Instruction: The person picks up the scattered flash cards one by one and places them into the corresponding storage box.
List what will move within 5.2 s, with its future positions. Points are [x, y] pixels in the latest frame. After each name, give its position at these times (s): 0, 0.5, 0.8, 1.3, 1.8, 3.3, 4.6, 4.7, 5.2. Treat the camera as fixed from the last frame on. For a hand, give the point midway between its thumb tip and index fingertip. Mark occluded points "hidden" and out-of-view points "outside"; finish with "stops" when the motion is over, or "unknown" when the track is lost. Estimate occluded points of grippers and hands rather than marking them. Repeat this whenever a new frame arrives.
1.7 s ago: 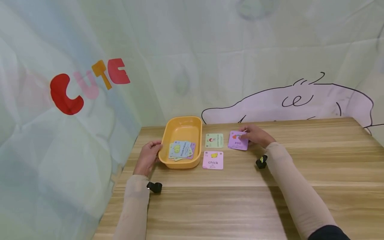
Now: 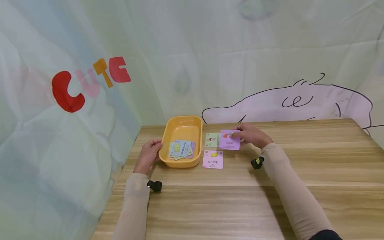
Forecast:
purple zoo flash card: [230, 139] [222, 140] [219, 139] [213, 139] [208, 139] [198, 139] [190, 140] stops
right hand: [223, 136] [215, 137] [212, 136] [206, 136] [202, 136] [191, 135] [184, 136] stops

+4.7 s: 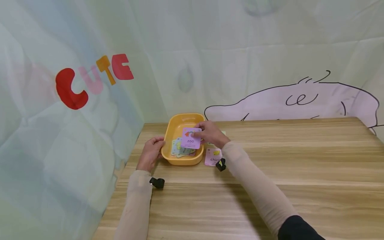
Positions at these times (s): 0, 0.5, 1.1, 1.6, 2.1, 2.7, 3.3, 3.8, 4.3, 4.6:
purple zoo flash card: [191, 138] [190, 140] [190, 140] [180, 152] stops
right hand: [185, 134] [184, 136] [184, 136] [183, 137] [185, 135] [208, 139] [210, 150] [208, 157] [209, 154] [210, 153]

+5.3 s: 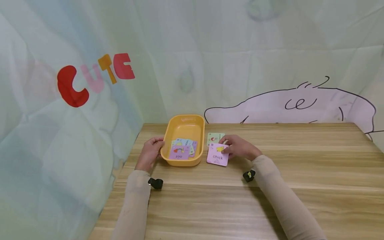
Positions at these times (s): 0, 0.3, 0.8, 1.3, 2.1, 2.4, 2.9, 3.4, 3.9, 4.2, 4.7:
pink chick flash card: [218, 154] [220, 150] [224, 145] [224, 140] [221, 138] [219, 137] [217, 137] [210, 138] [202, 139] [198, 139] [193, 138]
right hand: [213, 148] [215, 144] [219, 139] [219, 136] [216, 133] [214, 132] [211, 131] [204, 132] [196, 133] [192, 133] [188, 133]

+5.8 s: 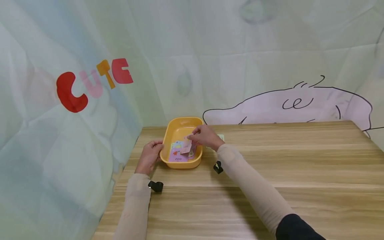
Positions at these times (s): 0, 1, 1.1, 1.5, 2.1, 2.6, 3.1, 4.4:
green mushroom flash card: [221, 138] [221, 138] [221, 138] [221, 138] [221, 138] [221, 138] [213, 140] [212, 139]
right hand: [183, 137] [185, 136] [187, 136] [198, 134] [208, 132] [208, 137] [208, 140] [209, 136]

